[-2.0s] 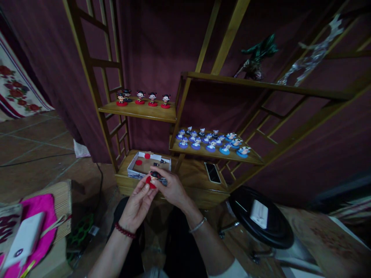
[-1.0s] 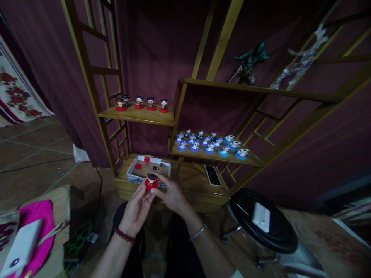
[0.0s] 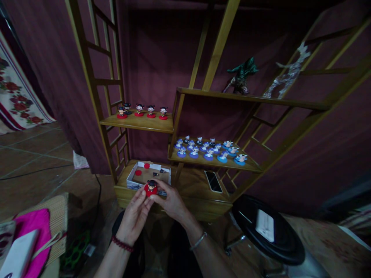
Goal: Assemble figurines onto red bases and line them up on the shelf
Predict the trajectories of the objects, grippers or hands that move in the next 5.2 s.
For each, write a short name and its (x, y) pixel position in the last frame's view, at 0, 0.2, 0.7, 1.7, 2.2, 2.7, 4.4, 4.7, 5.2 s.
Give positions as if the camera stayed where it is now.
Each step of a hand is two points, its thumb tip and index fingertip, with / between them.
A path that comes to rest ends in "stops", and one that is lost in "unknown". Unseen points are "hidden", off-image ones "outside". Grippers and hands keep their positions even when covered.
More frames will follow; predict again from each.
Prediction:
small black-haired doll figurine: (151, 185) (151, 186) (150, 185) (144, 159) (141, 129) (139, 113) (136, 114) stops
round red base: (151, 191) (151, 191) (150, 191) (143, 165) (140, 135) (138, 118) (135, 118) stops
left hand: (147, 192)/(148, 185) (146, 193)/(147, 185) (145, 193)/(146, 185) (136, 166)/(136, 161) (132, 143)/(133, 134) (133, 130)/(134, 117) (131, 118)/(130, 116) stops
right hand: (152, 196)/(151, 180) (151, 197)/(150, 180) (151, 197)/(150, 181) (142, 169)/(142, 154) (138, 139)/(139, 125) (137, 120)/(138, 108) (132, 119)/(133, 114) stops

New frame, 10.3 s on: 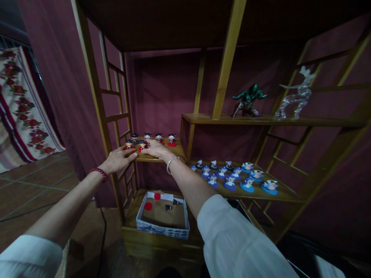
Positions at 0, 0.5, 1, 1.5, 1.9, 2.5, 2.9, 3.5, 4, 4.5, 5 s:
left hand: (137, 154)/(135, 150) (137, 154)/(135, 149) (136, 155)/(135, 150) (128, 165)/(130, 156) (126, 166)/(130, 156) (127, 169)/(130, 156) stops

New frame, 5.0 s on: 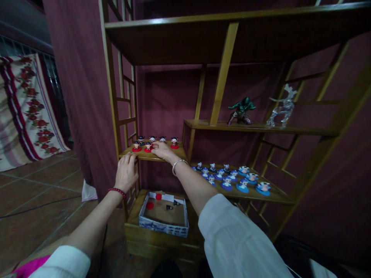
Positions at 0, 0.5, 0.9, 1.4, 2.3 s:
left hand: (134, 167)/(138, 155) (138, 171)/(139, 155) (148, 179)/(147, 164) (156, 206)/(158, 199) (159, 231)/(162, 222)
right hand: (151, 151)/(150, 145) (156, 159)/(150, 155) (154, 173)/(148, 170) (159, 203)/(155, 202) (169, 232)/(166, 224)

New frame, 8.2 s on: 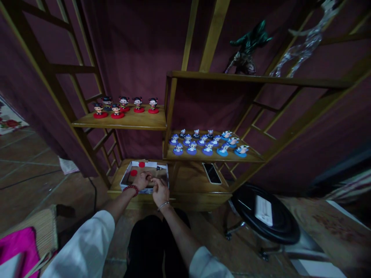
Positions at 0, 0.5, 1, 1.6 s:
small dark doll figurine: (149, 178) (151, 182) (152, 186) (150, 196)
left hand: (150, 178)/(152, 177) (151, 181)/(152, 181) (151, 185)/(153, 183) (153, 192)/(151, 194)
right hand: (158, 186)/(152, 180) (153, 185)/(152, 180) (155, 189)/(154, 180) (153, 196)/(153, 191)

